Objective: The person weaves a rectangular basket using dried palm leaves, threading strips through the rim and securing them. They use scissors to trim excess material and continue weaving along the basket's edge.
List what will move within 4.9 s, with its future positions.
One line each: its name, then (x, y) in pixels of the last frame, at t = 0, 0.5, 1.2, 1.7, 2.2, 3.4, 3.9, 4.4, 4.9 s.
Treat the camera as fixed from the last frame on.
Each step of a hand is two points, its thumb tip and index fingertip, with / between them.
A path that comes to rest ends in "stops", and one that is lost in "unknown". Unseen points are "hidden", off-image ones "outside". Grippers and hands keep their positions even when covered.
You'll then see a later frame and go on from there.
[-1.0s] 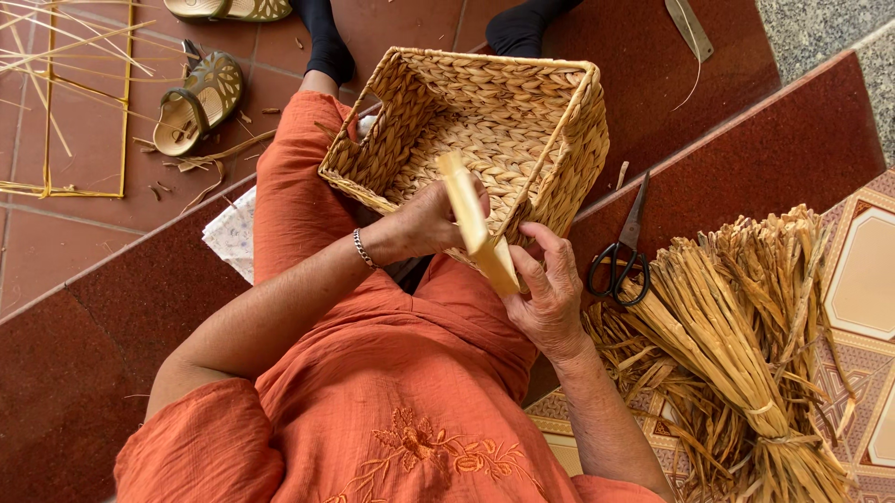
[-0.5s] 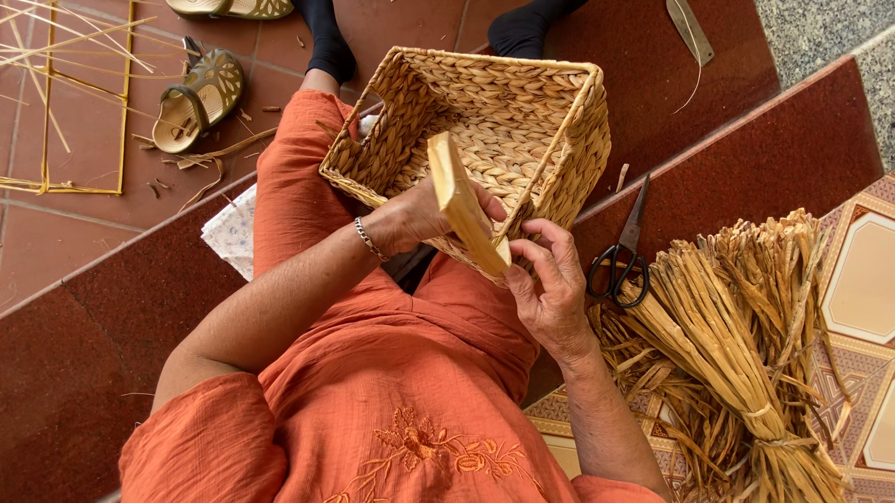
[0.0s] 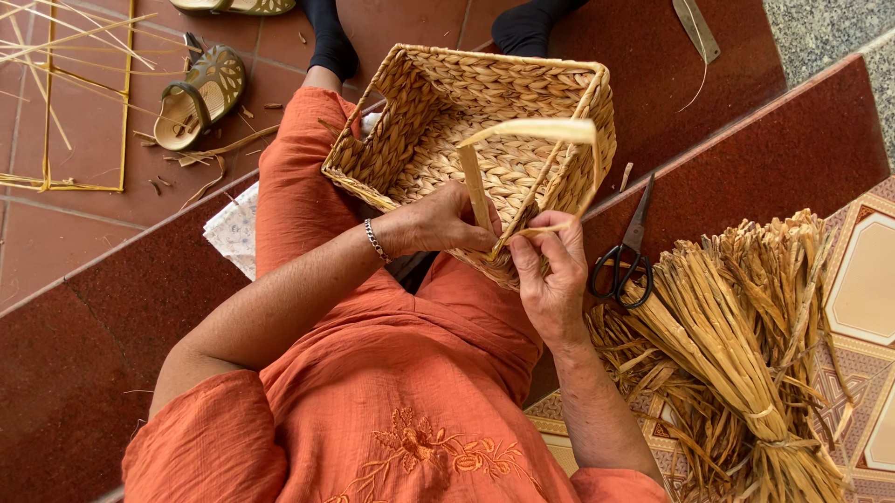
dried palm leaf strip: (517, 130) (475, 191) (489, 207) (470, 212) (470, 209) (579, 355) (527, 309) (517, 325) (501, 315)
left hand: (494, 245)/(496, 237) (495, 241)/(498, 224) (500, 248)/(503, 228) (497, 253)/(500, 231) (495, 242)/(496, 228) (486, 283)/(489, 256) (495, 284)/(494, 242) (495, 279)/(497, 242) (500, 319)/(497, 248)
right hand: (508, 242)/(514, 243) (504, 264)/(513, 246) (511, 260)/(518, 249) (514, 261)/(519, 259) (511, 265)/(518, 258) (655, 435)/(658, 438) (519, 291)/(523, 276) (500, 304)/(511, 316) (490, 346)/(505, 355)

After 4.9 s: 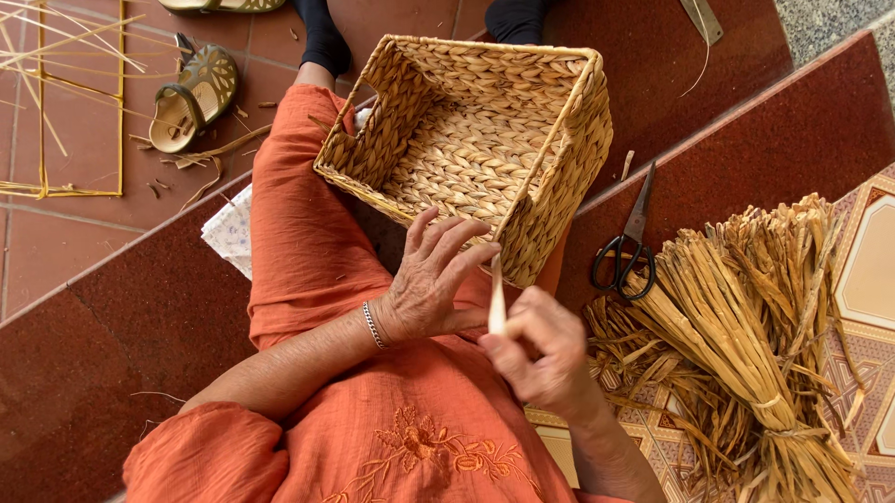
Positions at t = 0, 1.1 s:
woven rectangular basket: (473, 147) (486, 118)
dried palm leaf strip: (498, 310) (413, 194)
left hand: (498, 313)/(493, 242) (487, 174)/(517, 150)
right hand: (487, 342)/(503, 350) (602, 193)/(631, 151)

